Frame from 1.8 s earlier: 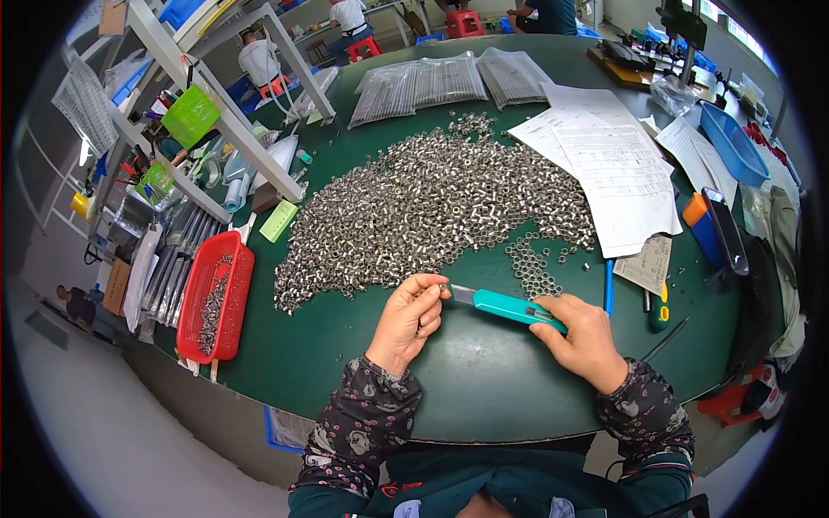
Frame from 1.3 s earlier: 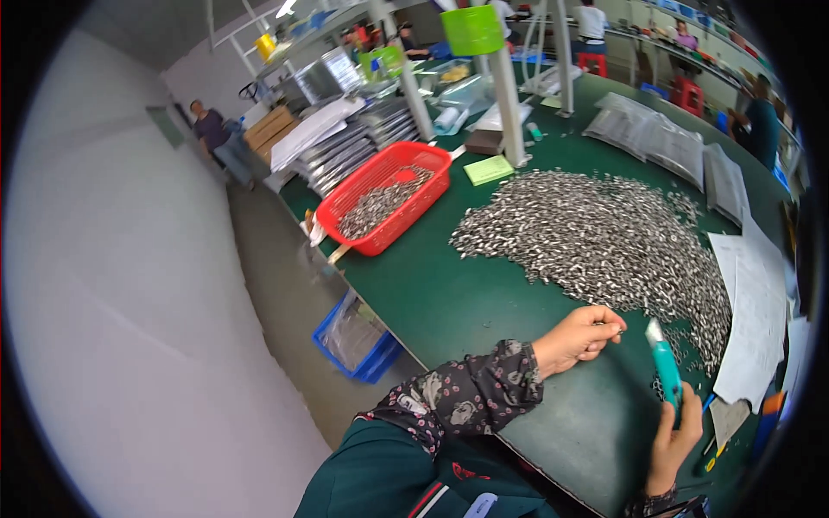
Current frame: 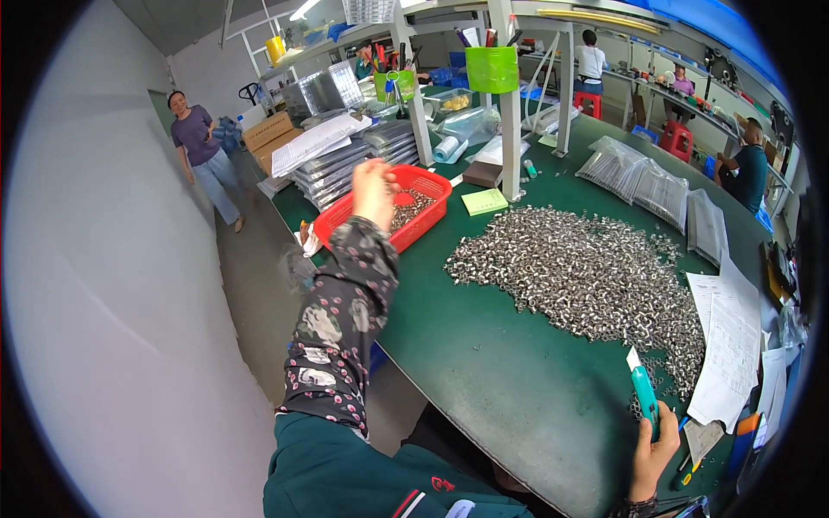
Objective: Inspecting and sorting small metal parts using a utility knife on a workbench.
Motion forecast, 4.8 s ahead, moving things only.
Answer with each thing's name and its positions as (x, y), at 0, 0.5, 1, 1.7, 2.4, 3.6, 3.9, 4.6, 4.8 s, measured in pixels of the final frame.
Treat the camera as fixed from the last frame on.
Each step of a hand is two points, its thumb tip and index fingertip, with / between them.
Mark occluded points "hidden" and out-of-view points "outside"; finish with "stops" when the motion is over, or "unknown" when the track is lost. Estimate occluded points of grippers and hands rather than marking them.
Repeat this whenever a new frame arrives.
teal utility knife: (645, 394) (643, 394) (638, 392) (635, 395) stops
left hand: (380, 159)/(382, 160) (349, 182)/(374, 190) (404, 199)/(409, 225) (433, 223)/(436, 250) (442, 229)/(441, 256) (501, 335)/(491, 346) (497, 351)/(490, 356) (482, 371)/(488, 364) (482, 371)/(486, 363)

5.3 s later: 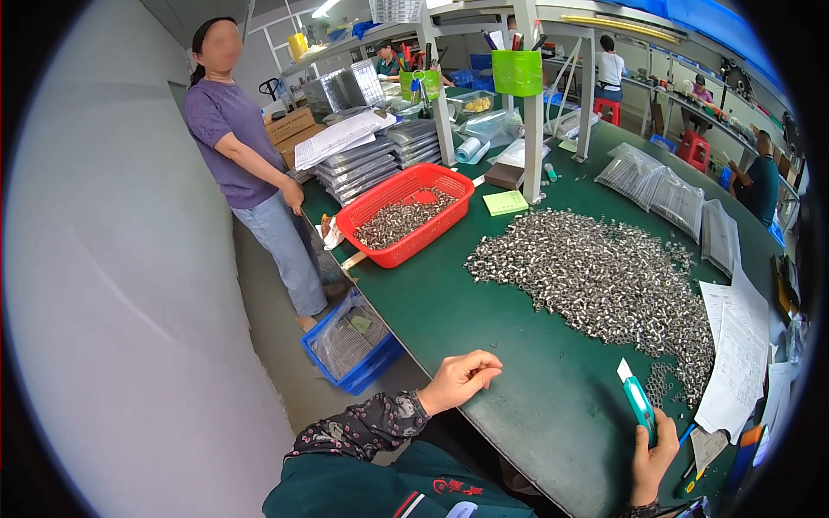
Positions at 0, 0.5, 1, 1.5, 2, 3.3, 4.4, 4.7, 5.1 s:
teal utility knife: (639, 403) (642, 395) (677, 388) (669, 389) (651, 396) (606, 406) stops
small metal ring: hidden hidden hidden hidden (595, 353) (584, 361) stops
left hand: (496, 372)/(498, 367) (480, 364)/(490, 349) (608, 418)/(615, 409) (628, 410)/(627, 401) (592, 350)/(591, 344) (587, 351)/(586, 358) (585, 353)/(578, 364) stops
right hand: (641, 428)/(654, 415) (641, 422)/(654, 406) (669, 417)/(671, 406) (662, 416)/(667, 404) (648, 423)/(660, 410) (612, 431)/(622, 416) (614, 431)/(632, 413) stops

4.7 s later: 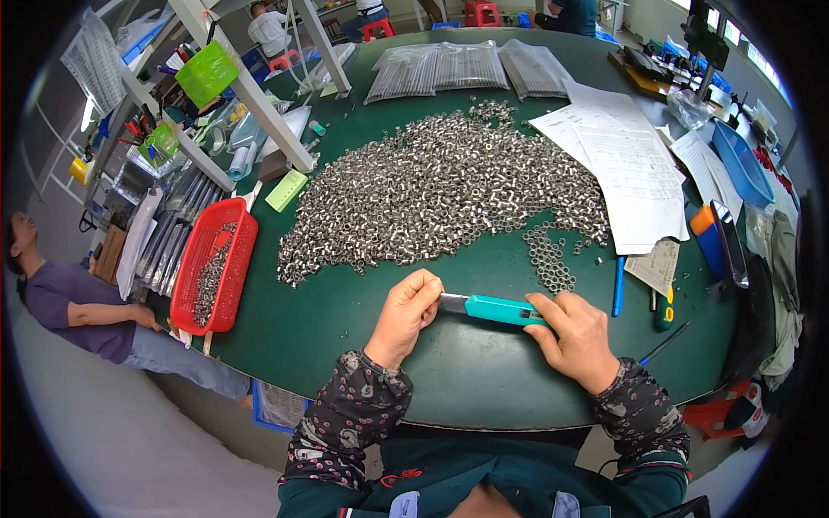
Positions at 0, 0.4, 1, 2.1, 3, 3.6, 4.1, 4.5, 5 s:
teal utility knife: (501, 311) (501, 311) (519, 294) (505, 316) (502, 313) (499, 316) (499, 312) (497, 320) (501, 323)
small metal ring: (439, 294) (438, 294) (417, 267) (440, 290) (440, 297) (438, 302) (438, 299) (433, 305) (441, 321)
left hand: (436, 280)/(435, 297) (433, 279)/(435, 300) (407, 268)/(413, 266) (432, 287)/(439, 284) (436, 284)/(436, 298) (435, 282)/(431, 305) (431, 278)/(431, 306) (429, 275)/(425, 312) (447, 296)/(428, 322)
right hand: (531, 328)/(535, 301) (531, 330)/(534, 302) (554, 314)/(553, 291) (533, 336)/(531, 313) (537, 332)/(537, 304) (537, 333)/(535, 305) (540, 331)/(538, 303) (535, 337)/(533, 309) (543, 332)/(538, 305)

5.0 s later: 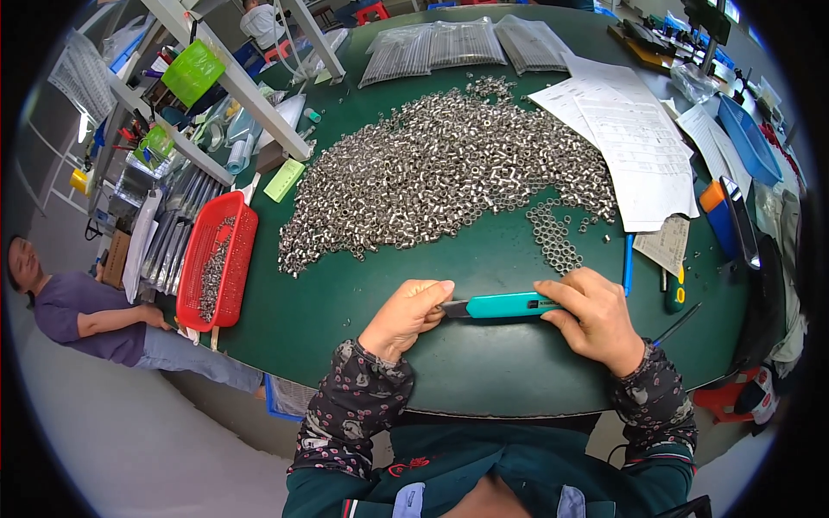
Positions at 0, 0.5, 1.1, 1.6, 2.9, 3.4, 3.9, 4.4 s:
teal utility knife: (505, 306) (510, 303) (510, 291) (512, 292) (520, 285) (515, 288) stops
small metal ring: (444, 306) (449, 309) (442, 288) (440, 268) (413, 253) (424, 257) stops
left hand: (449, 279)/(431, 307) (456, 289)/(436, 315) (436, 264)/(434, 295) (427, 266)/(434, 262) (403, 253)/(410, 248) (412, 253)/(428, 250) stops
right hand: (550, 315)/(544, 287) (567, 306)/(551, 283) (566, 302)/(551, 282) (543, 314)/(545, 286) (567, 296)/(554, 278) (554, 308)/(551, 278) stops

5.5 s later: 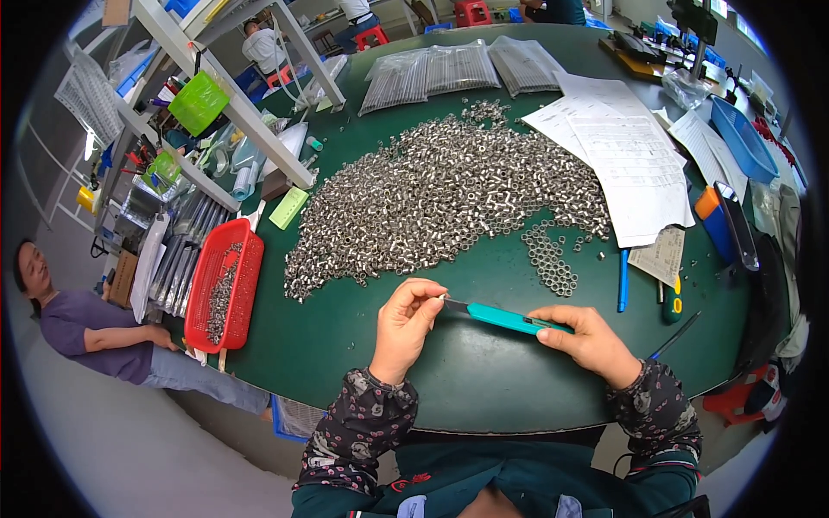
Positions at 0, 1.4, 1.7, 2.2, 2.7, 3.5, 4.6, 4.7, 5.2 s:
teal utility knife: (508, 320) (511, 304) (506, 315) (516, 296) (509, 309) (506, 320) (507, 304) (513, 302) (504, 319)
left hand: (441, 299)/(442, 290) (430, 290)/(435, 283) (432, 289)/(436, 282) (425, 285)/(434, 281) (429, 289)/(431, 278) (437, 295)/(439, 286) (430, 290)/(437, 285) (427, 288)/(434, 283) (434, 293)/(439, 287)
right hand: (539, 340)/(532, 321) (543, 326)/(545, 297) (535, 337)/(531, 312) (545, 326)/(546, 295) (538, 333)/(537, 306) (537, 341)/(534, 314) (541, 333)/(541, 303) (542, 331)/(543, 301) (535, 340)/(533, 312)

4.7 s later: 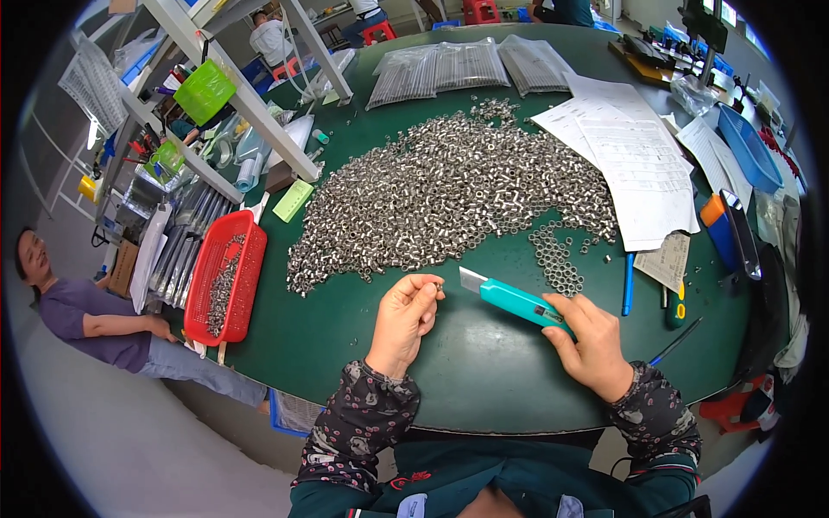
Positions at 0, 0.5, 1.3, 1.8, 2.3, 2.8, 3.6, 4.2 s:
teal utility knife: (518, 302) (509, 319) (558, 253) (582, 238) (577, 243) (530, 286) (512, 310) (511, 306)
left hand: (432, 285)/(439, 280) (439, 290)/(444, 285) (429, 278)/(429, 280) (530, 273)/(524, 271) (529, 272)/(526, 269) (444, 270)/(448, 257) (442, 272)/(451, 269) (441, 273)/(450, 273)
right hand: (547, 332)/(549, 302) (539, 341)/(538, 313) (584, 289)/(593, 262) (598, 277)/(610, 249) (593, 280)/(604, 252) (557, 312)/(561, 285) (541, 331)/(537, 312) (545, 327)/(542, 303)

